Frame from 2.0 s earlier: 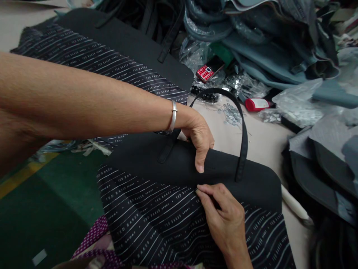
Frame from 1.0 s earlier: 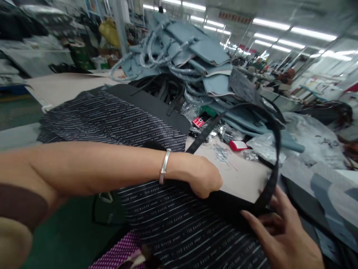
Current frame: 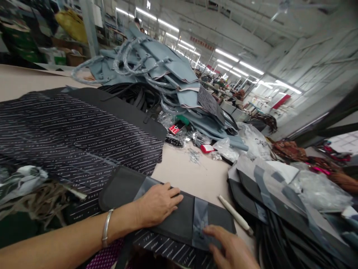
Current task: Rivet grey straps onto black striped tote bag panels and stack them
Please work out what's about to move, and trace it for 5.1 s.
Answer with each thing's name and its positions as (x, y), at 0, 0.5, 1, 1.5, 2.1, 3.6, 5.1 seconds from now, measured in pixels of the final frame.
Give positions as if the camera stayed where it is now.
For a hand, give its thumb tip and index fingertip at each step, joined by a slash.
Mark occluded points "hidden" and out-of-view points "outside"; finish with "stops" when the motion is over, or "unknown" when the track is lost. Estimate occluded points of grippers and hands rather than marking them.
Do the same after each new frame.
black striped tote panel with strap: (168, 213) (166, 208) (171, 208) (169, 214) (168, 221) (173, 221) (167, 220)
white-handled hand tool: (235, 214) (235, 214) (235, 214) (235, 214) (235, 214) (237, 200) (178, 175)
right hand: (218, 245)/(203, 232) (195, 163)/(191, 158) (189, 160)/(187, 160) (196, 166)/(192, 160) (181, 193)/(180, 190) (233, 193)/(237, 193) (173, 163)/(180, 180)

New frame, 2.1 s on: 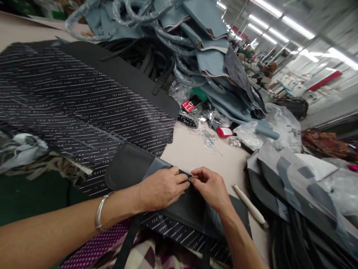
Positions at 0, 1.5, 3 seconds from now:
white-handled hand tool: (249, 205) (260, 196) (195, 164)
right hand: (191, 179)/(191, 175) (255, 187)/(257, 187) (187, 147)/(195, 168)

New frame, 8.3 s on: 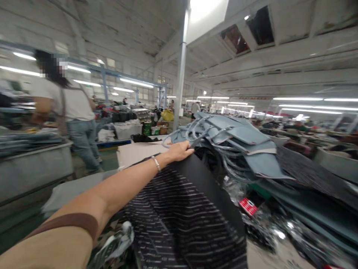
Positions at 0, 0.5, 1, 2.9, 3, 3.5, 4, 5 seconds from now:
black striped tote panel with strap: (187, 209) outside hidden hidden hidden hidden hidden outside
left hand: (195, 150)/(191, 150) (304, 233)/(243, 210) outside unknown

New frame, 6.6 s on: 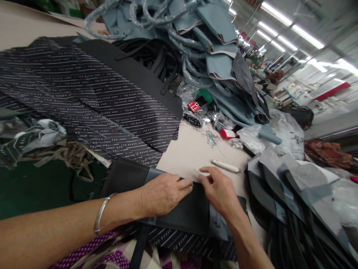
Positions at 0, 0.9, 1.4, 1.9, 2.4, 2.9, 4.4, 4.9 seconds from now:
black striped tote panel with strap: (176, 209) (178, 212) (176, 210) (178, 211) (180, 210) (181, 211) (280, 263) outside
white-handled hand tool: (226, 166) (221, 189) (214, 186) (205, 183) (183, 173) (218, 184) (220, 171) (220, 171)
left hand: (183, 196)/(192, 189) (182, 196)/(190, 190) (183, 196)/(189, 191) (182, 196)/(186, 193) (181, 195)/(183, 195) (181, 198)/(179, 197) unknown
right hand: (205, 175)/(201, 170) (248, 175)/(240, 192) (235, 171)/(231, 191) (200, 167)/(203, 190) (170, 160)/(181, 181) (211, 168)/(215, 191) outside unknown

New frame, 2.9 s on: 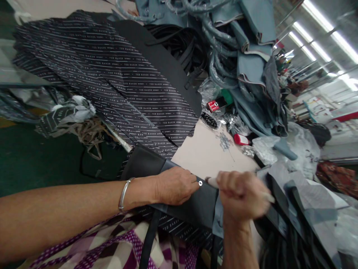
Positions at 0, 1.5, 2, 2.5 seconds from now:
black striped tote panel with strap: (187, 205) outside outside outside
white-handled hand tool: (238, 189) (230, 176) stops
right hand: (235, 174)/(234, 195) outside unknown

